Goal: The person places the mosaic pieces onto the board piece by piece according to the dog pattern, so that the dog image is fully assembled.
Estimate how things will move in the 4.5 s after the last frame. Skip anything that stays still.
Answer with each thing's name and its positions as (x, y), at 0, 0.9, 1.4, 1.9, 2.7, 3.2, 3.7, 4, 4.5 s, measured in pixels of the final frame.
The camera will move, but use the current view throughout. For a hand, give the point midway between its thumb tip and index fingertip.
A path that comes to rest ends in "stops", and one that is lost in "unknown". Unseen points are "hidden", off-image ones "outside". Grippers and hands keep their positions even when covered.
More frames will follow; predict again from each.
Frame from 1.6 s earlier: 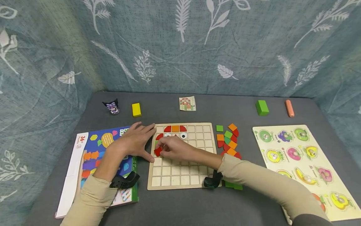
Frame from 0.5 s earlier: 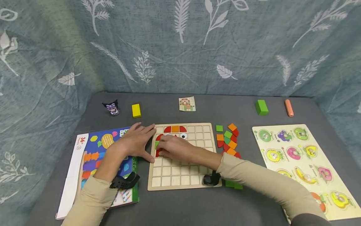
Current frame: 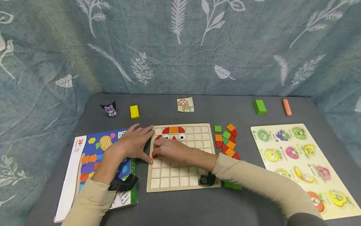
red quarter-circle tile: (232, 139) (232, 139) (233, 140) (235, 141) (236, 138) (202, 141) (167, 145) stops
right hand: (149, 157) (221, 138) (224, 140) (227, 144) (223, 139) (185, 140) (160, 146) (158, 145) (161, 148)

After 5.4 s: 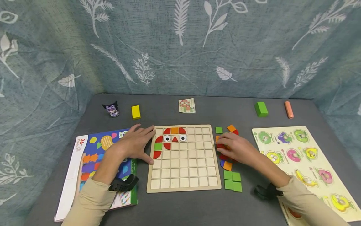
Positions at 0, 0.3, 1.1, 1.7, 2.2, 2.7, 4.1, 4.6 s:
red quarter-circle tile: (235, 132) (235, 132) (235, 132) (235, 132) (235, 132) hidden (242, 139) (241, 140)
right hand: (206, 148) (175, 152) (161, 147) (160, 146) (161, 148) (210, 139) (234, 142) (233, 142)

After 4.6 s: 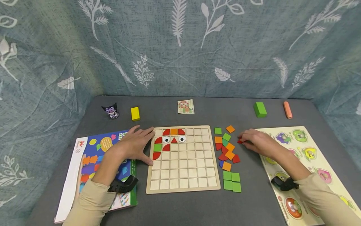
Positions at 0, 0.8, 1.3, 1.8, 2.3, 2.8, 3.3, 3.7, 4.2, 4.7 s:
red quarter-circle tile: (240, 140) (164, 155) stops
orange square tile: (230, 155) (230, 155) (230, 155) (230, 155) (230, 155) (229, 154) (233, 153) (191, 155) (173, 155) (174, 155)
right hand: (232, 142) (160, 158) (159, 156) (178, 155) (223, 145) (222, 158) (223, 155) (187, 156) (168, 157) (204, 153)

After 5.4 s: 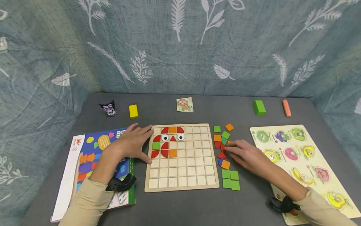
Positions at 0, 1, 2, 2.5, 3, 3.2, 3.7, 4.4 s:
red quarter-circle tile: (223, 148) (229, 151) (193, 152) (180, 147) stops
right hand: (219, 152) (221, 153) (184, 152) (172, 148) (173, 148) (182, 147) (218, 151) (211, 151)

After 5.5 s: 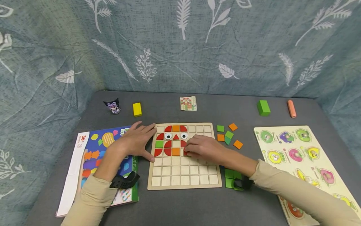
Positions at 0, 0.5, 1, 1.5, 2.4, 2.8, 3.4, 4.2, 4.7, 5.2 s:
green square tile: (221, 128) (221, 128) (220, 129) (220, 128) (174, 160) stops
green square tile: (237, 175) (237, 175) (237, 175) (237, 175) (237, 175) (237, 175) (237, 175) (237, 173) (240, 168) (205, 174)
right hand: (180, 153) (177, 152) (211, 129) (213, 132) (168, 162) (169, 163) (215, 154) (232, 175) (232, 171) (197, 174)

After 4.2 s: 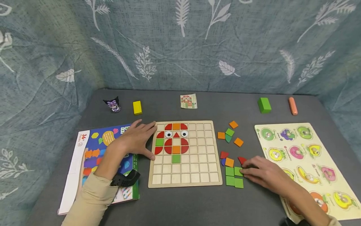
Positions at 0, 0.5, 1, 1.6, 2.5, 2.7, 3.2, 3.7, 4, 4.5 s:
green square tile: (238, 171) (241, 166) (205, 172) (175, 169) stops
green square tile: (239, 183) (239, 183) (239, 183) (239, 183) (239, 183) (239, 183) (239, 183) (239, 183) (239, 182) (235, 173)
right hand: (233, 173) (232, 169) (197, 172) (170, 169) (170, 170) (182, 172) (227, 183) (232, 187) (230, 186) (225, 176)

